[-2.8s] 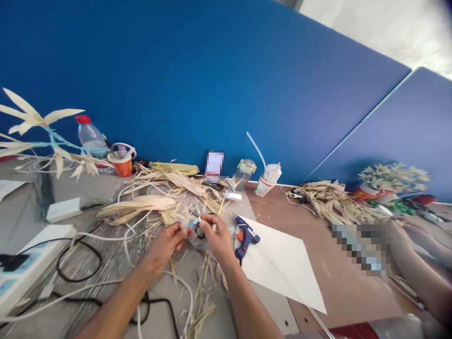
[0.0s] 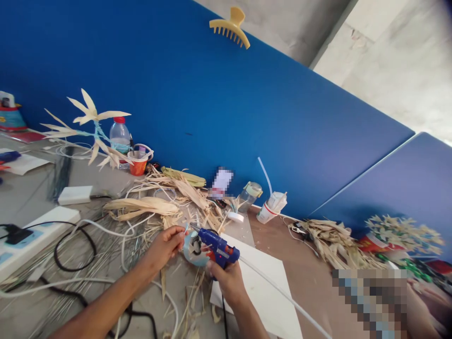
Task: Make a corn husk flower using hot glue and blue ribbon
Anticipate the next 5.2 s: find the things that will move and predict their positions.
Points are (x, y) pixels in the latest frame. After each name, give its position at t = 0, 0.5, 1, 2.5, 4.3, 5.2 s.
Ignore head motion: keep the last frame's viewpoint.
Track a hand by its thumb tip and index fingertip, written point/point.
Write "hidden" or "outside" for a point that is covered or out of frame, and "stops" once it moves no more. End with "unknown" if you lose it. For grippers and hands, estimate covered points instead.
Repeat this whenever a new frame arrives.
blue hot glue gun: (218, 248) (215, 249) (210, 250) stops

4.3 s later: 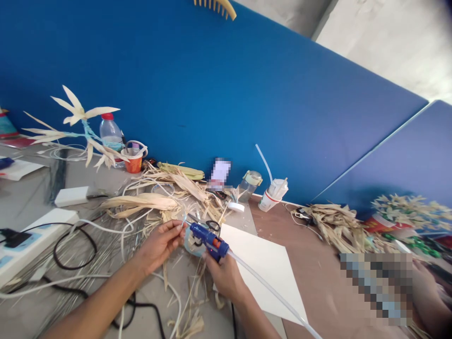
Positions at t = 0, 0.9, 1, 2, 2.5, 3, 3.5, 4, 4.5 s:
blue hot glue gun: (210, 241) (208, 242) (208, 243) (209, 241) (211, 240) (210, 238) (213, 239) (214, 239) (223, 235)
right hand: (206, 253)/(205, 245) (205, 254)/(205, 246) (205, 254)/(205, 245) (206, 252)/(206, 246) (207, 251)/(206, 247) (206, 251)/(205, 246) (206, 250)/(204, 249) (206, 249)/(205, 251) (219, 242)/(211, 238)

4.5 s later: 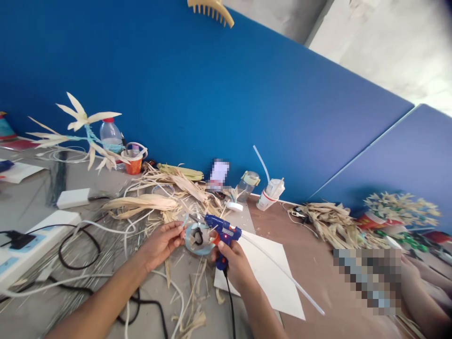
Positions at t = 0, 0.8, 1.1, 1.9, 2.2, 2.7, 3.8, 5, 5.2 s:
blue hot glue gun: (223, 233) (236, 246) (242, 251) stops
light blue ribbon: (196, 245) (197, 247) (200, 244) (187, 237) (187, 241) (192, 239) (193, 237) (193, 248) hidden
small corn husk flower: hidden hidden hidden (187, 223) (190, 224) (197, 223) (194, 221) (191, 225) (196, 228)
left hand: (186, 227)/(184, 228) (185, 227)/(185, 232) (189, 232)/(189, 238) (184, 241)/(178, 250) (187, 242)/(181, 251) (190, 234)/(187, 245) (191, 234)/(187, 244) (184, 236)/(183, 250) (187, 237)/(186, 252)

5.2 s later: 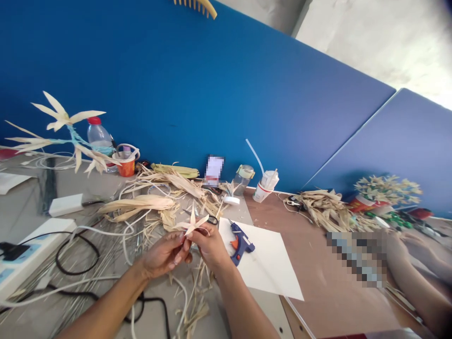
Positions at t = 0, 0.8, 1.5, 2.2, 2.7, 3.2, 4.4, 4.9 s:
light blue ribbon: hidden hidden (191, 233) (188, 229) (189, 231) (191, 230) (198, 239) (199, 239)
small corn husk flower: (194, 224) (193, 225) (195, 220) (194, 217) (195, 217) (191, 216) (231, 184) (231, 191)
left hand: (186, 233)/(186, 248) (188, 235)/(188, 249) (190, 231)/(191, 244) (192, 230)/(190, 242) (183, 223)/(185, 234) (182, 224)/(184, 235) (185, 225)/(187, 226) (189, 226)/(189, 228)
right hand: (187, 232)/(186, 237) (202, 232)/(188, 225) unknown

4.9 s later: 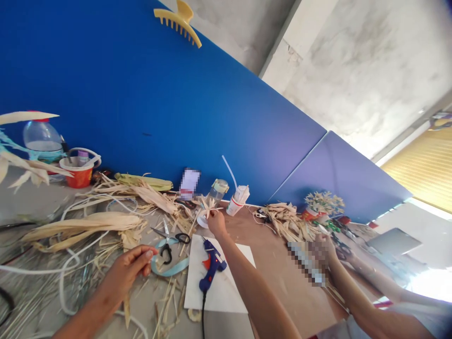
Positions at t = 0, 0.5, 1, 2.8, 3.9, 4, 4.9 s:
left hand: (158, 251)/(157, 253) (157, 252)/(158, 254) (158, 252)/(158, 256) (157, 252)/(157, 254) (157, 253)/(159, 251) (159, 254)/(161, 253) (128, 235)/(132, 235)
right hand: (210, 215)/(204, 216) (208, 216)/(204, 216) (205, 217)/(203, 218) (206, 203)/(208, 201) (218, 209)/(219, 213) (216, 215)/(216, 219) (169, 236)/(165, 246)

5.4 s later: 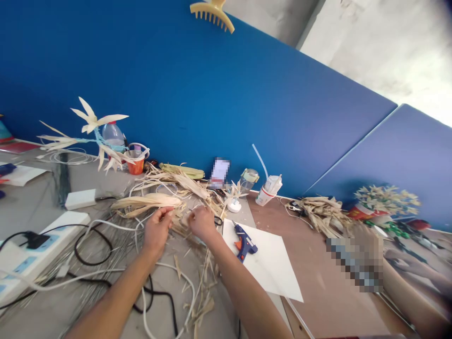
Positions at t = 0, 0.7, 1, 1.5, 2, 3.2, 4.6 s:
left hand: (174, 211)/(174, 209) (186, 221)/(191, 216) (186, 225)/(187, 220) (193, 225)/(191, 229) (185, 216)/(186, 227) (187, 220)/(188, 215) (163, 206)/(163, 203)
right hand: (192, 216)/(191, 218) (182, 215)/(183, 210) (183, 219)/(179, 218) (188, 225)/(192, 215) (214, 201)/(214, 209) (222, 203)/(226, 215) (172, 222)/(175, 225)

